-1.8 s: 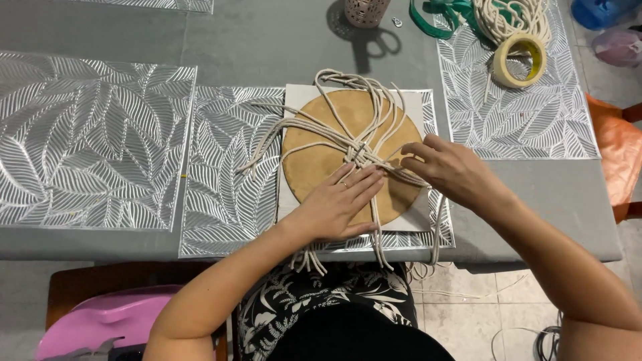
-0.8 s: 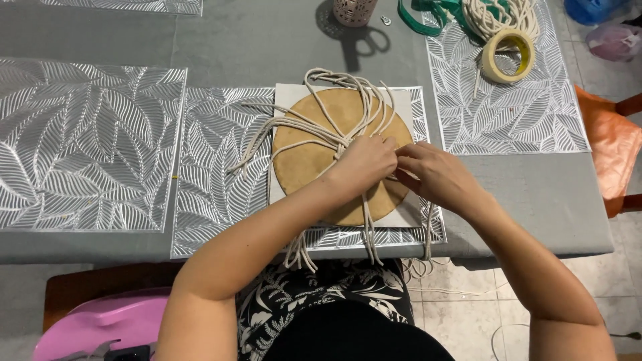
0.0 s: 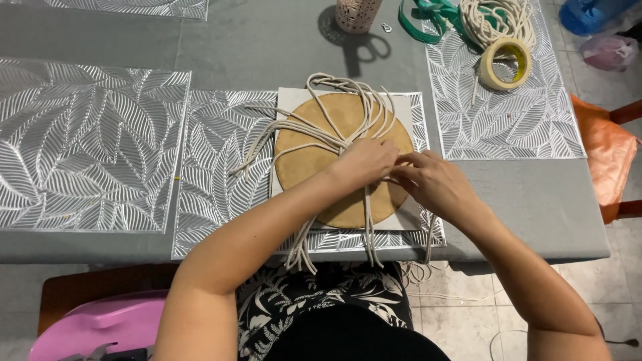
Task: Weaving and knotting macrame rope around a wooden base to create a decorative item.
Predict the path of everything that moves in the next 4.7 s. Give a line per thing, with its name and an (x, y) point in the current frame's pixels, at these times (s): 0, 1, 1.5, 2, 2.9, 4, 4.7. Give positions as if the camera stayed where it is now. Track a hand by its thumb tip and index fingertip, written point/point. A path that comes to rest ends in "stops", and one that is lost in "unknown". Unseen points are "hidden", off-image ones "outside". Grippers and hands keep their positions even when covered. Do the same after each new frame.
left hand: (387, 157)/(384, 159) (395, 170)/(381, 169) (392, 239)/(401, 185) (374, 244)/(392, 184) (362, 246)/(384, 189) (280, 198)/(245, 163) (287, 244)/(247, 192)
right hand: (397, 180)/(392, 174) (402, 179)/(399, 177) (400, 173)/(397, 163) (383, 167)/(384, 157) (399, 128)/(401, 118) (399, 196)/(415, 173) (396, 200)/(412, 181)

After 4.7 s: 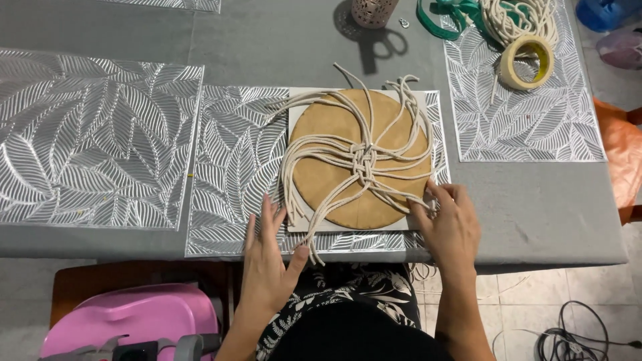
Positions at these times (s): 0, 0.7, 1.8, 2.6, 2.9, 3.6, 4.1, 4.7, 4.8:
left hand: (306, 248)/(265, 193) (347, 187)/(343, 190) (349, 192)/(347, 191) (354, 186)/(360, 183) (352, 185)/(359, 183) (387, 194)/(384, 188) (380, 160)/(379, 170) (367, 210)/(372, 202) (359, 199)/(368, 191)
right hand: (412, 203)/(429, 183) (392, 189)/(396, 183) (373, 171)/(378, 168) (391, 188)/(388, 201) (399, 211)/(403, 201) (400, 198)/(407, 192) (393, 191)/(404, 188) (393, 188)/(393, 173) (391, 185)/(382, 178)

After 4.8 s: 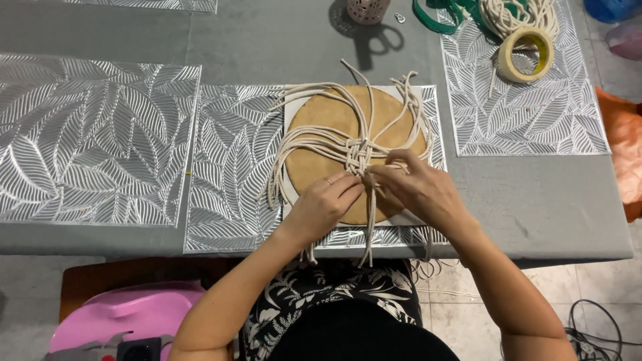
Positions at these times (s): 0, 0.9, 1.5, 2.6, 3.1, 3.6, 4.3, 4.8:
left hand: (354, 195)/(364, 187) (363, 193)/(371, 185) (358, 209)/(374, 203) (360, 229)/(375, 184) (361, 230)/(374, 181) (360, 234)/(373, 183) stops
right hand: (385, 180)/(375, 173) (376, 182)/(384, 169) (378, 186)/(380, 176) (415, 205)/(421, 214) (582, 331)/(581, 331) unknown

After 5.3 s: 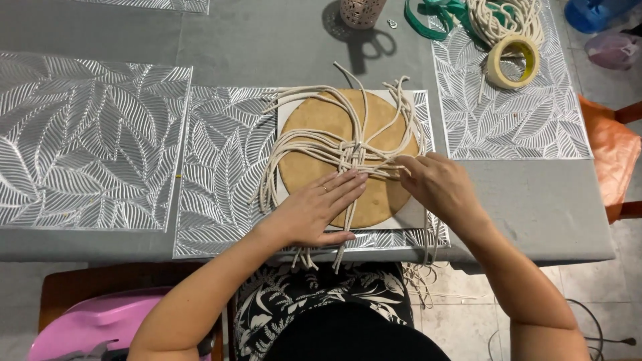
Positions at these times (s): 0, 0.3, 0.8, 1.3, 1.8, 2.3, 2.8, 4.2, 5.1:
left hand: (355, 239)/(368, 187) (354, 239)/(368, 187) (386, 175)/(384, 165) (388, 165)/(382, 162) (399, 209)/(389, 206) (388, 241)/(402, 210) (377, 232)/(385, 183) stops
right hand: (402, 173)/(399, 166) (397, 179)/(397, 170) (396, 182)/(405, 168) (394, 170)/(390, 148) (387, 161)/(381, 148) (373, 149)/(372, 140) (387, 152)/(389, 148) (420, 165)/(413, 157) (404, 159)/(411, 155)

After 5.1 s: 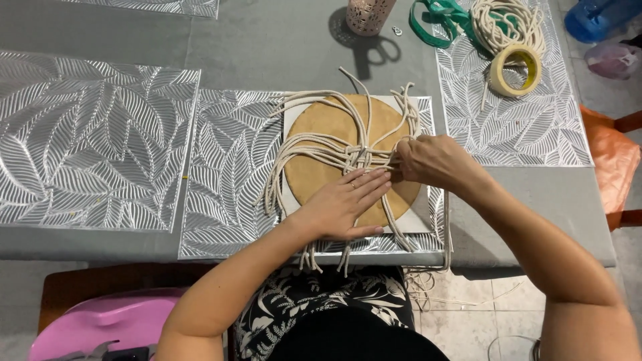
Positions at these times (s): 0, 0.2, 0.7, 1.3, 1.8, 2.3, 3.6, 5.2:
left hand: (382, 233)/(393, 185) (385, 221)/(392, 184) (388, 161)/(390, 158) (405, 166)/(399, 160) (405, 178)/(399, 171) (431, 218)/(423, 204) (432, 179)/(428, 177) (409, 209)/(402, 159)
right hand: (408, 163)/(415, 159) (405, 167)/(415, 160) (405, 172)/(409, 156) (414, 159)/(410, 147) (417, 166)/(402, 148) (415, 161)/(411, 153) (391, 152)/(387, 145) (627, 128)/(593, 133)

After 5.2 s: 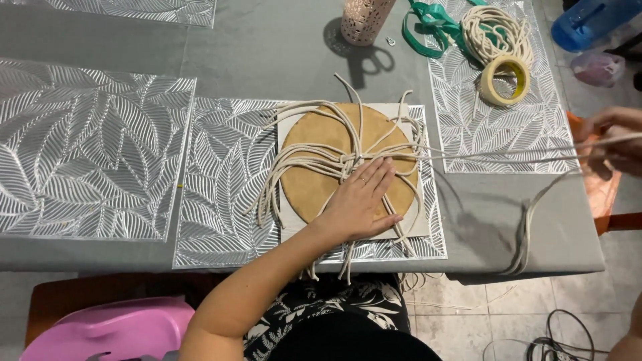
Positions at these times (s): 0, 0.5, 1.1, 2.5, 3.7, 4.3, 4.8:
left hand: (403, 217)/(395, 168) (403, 199)/(405, 171) (421, 207)/(415, 189) (284, 266)/(276, 233) (347, 223)/(347, 204) (349, 222)/(351, 206) (374, 189)/(367, 188)
right hand: (609, 139)/(578, 143) (496, 174)/(492, 170) (438, 150)/(440, 142) (396, 146)/(394, 115) (383, 184)/(379, 179) (381, 196)/(388, 194) (383, 202)/(389, 198)

